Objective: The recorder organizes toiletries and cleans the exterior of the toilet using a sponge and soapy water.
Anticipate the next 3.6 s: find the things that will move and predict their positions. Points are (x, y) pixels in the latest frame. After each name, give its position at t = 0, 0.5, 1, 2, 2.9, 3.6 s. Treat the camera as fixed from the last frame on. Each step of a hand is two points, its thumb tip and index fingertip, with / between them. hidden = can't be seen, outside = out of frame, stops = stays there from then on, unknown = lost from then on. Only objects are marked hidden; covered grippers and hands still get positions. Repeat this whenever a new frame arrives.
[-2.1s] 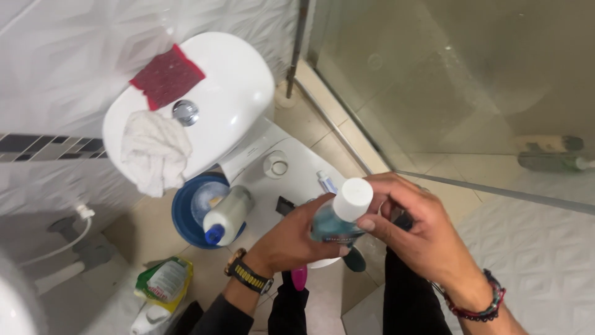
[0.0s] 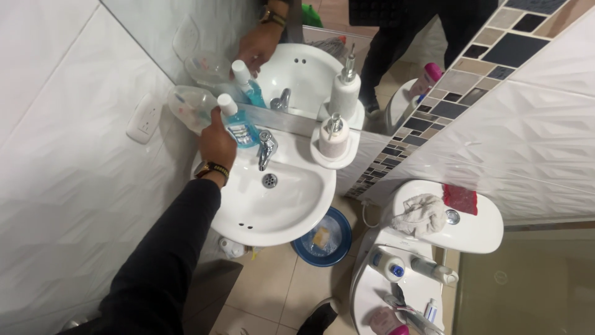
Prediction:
blue mouthwash bottle with white cap: (239, 125) (233, 123) (220, 125) stops
white bottle with blue cap: (388, 265) (388, 265) (388, 265) (391, 267) outside outside
left hand: (229, 131)/(219, 109) (237, 112)/(218, 111) (257, 172)/(236, 149) (394, 278)/(399, 266) outside outside

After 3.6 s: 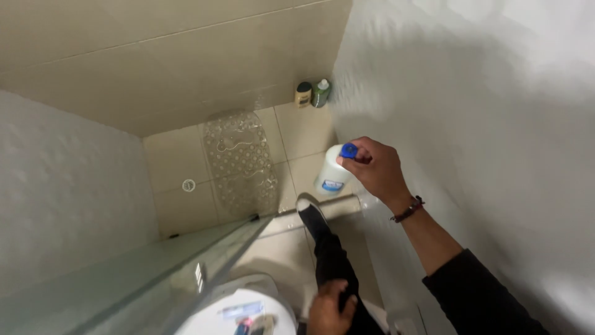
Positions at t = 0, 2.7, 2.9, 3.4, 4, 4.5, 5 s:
white bottle with blue cap: (336, 169) (282, 114) stops
clear shampoo bottle with dark green cap: (264, 326) (264, 326) (264, 326) (264, 326) (264, 326) (264, 326) outside
left hand: (349, 296)/(340, 284) (335, 332)/(331, 330) (307, 323)/(304, 322) outside outside outside outside
right hand: (339, 162)/(347, 153) (277, 267)/(278, 248) (266, 313)/(264, 299) outside outside outside outside

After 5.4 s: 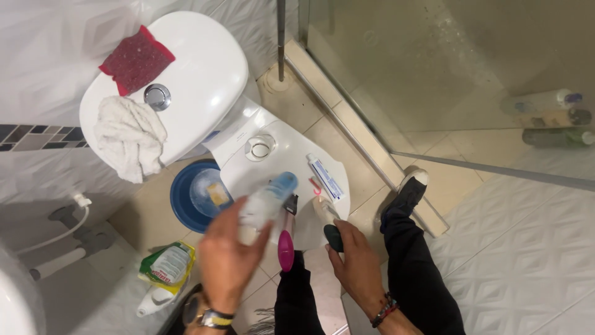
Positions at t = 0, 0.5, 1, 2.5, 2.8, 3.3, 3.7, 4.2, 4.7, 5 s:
clear shampoo bottle with dark green cap: (328, 223) (327, 223) (343, 225) (216, 241) (262, 230) (445, 266) (574, 252) (578, 141) (557, 81) (540, 73)
pink bottle with magenta cap: (286, 244) (286, 244) (286, 244) (291, 252) (330, 248) (506, 274) outside outside (574, 161) (560, 165)
small clear bottle with blue base: (269, 200) (239, 171) (245, 170) (247, 160) stops
left hand: (270, 221)/(245, 197) (250, 178)/(223, 168) (263, 180)/(228, 159) (216, 262)/(192, 222) (249, 239)/(244, 211) (492, 309)/(502, 265) outside (592, 147)/outside (561, 87)/(578, 73) (542, 76)/(558, 66)
right hand: (329, 247)/(339, 222) (328, 248)/(335, 222) (364, 240)/(378, 221) (284, 252)/(299, 226) (331, 251)/(334, 232) (509, 312)/(565, 298) outside outside (593, 160)/outside (581, 163)/outside

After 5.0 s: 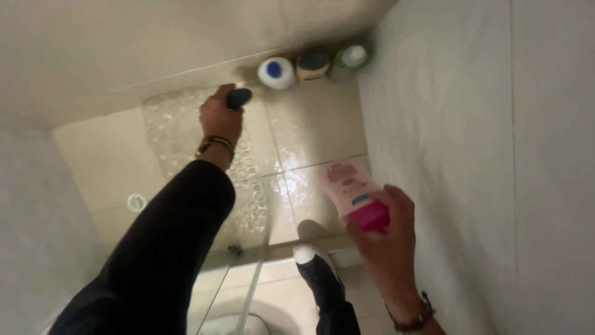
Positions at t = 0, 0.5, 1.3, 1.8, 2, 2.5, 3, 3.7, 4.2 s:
clear shampoo bottle with dark green cap: (240, 98) (242, 80) (247, 83) stops
pink bottle with magenta cap: (356, 196) (362, 194) (354, 87) (349, 96) stops
left hand: (241, 107)/(233, 85) (238, 98)/(224, 74) (323, 243)/(327, 239) (325, 276)/(326, 269) (321, 326)/(317, 325) outside outside outside outside
right hand: (350, 220)/(375, 191) (355, 212)/(379, 187) (350, 95)/(373, 71) (359, 259)/(370, 239) (369, 325)/(376, 304) outside outside outside outside

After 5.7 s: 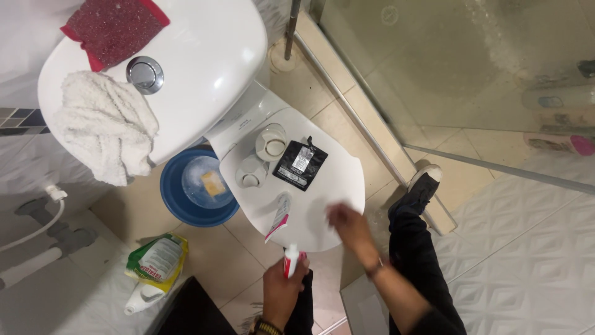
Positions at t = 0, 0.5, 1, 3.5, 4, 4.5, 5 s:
toothpaste tube: (291, 262) (286, 307) outside outside outside outside outside
black sachet: (300, 164) (302, 166) outside hidden hidden outside outside
small pink plastic item: (303, 257) (299, 297) (281, 313) outside outside outside outside
left hand: (304, 257)/(306, 262) (302, 331)/(298, 316) outside outside outside outside outside
right hand: (331, 217)/(328, 213) (323, 170)/(330, 171) outside unknown

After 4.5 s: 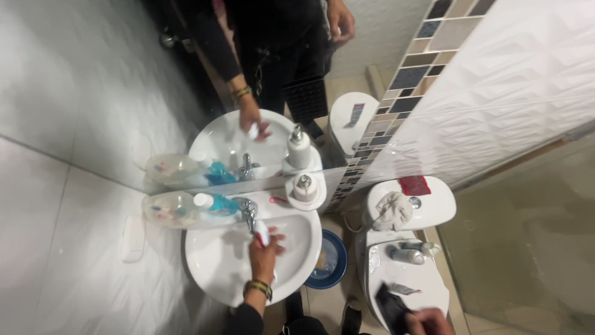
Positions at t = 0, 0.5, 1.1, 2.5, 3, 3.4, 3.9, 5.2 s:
toothpaste tube: (262, 234) (254, 271) (229, 285) (225, 265) (215, 263) (205, 259) (195, 287) (261, 248)
black sachet: (392, 308) (285, 271) (260, 278) (256, 258) (249, 255) (238, 253) (224, 187) (207, 191)
small pink plastic item: (277, 200) (277, 200) (279, 207) (301, 172) stops
left hand: (276, 236)/(275, 230) (273, 273)/(272, 267) (245, 281)/(243, 276) (241, 259)/(240, 256) (232, 257)/(230, 253) (225, 253)/(225, 248) (210, 276)/(210, 271) (266, 241)/(278, 241)
right hand: (411, 315)/(419, 320) (290, 244)/(289, 251) (287, 215)/(294, 213) (328, 199)/(330, 184) (304, 206)/(319, 183) (253, 251)/(253, 245) (233, 187)/(237, 185) (266, 266)/(270, 246)

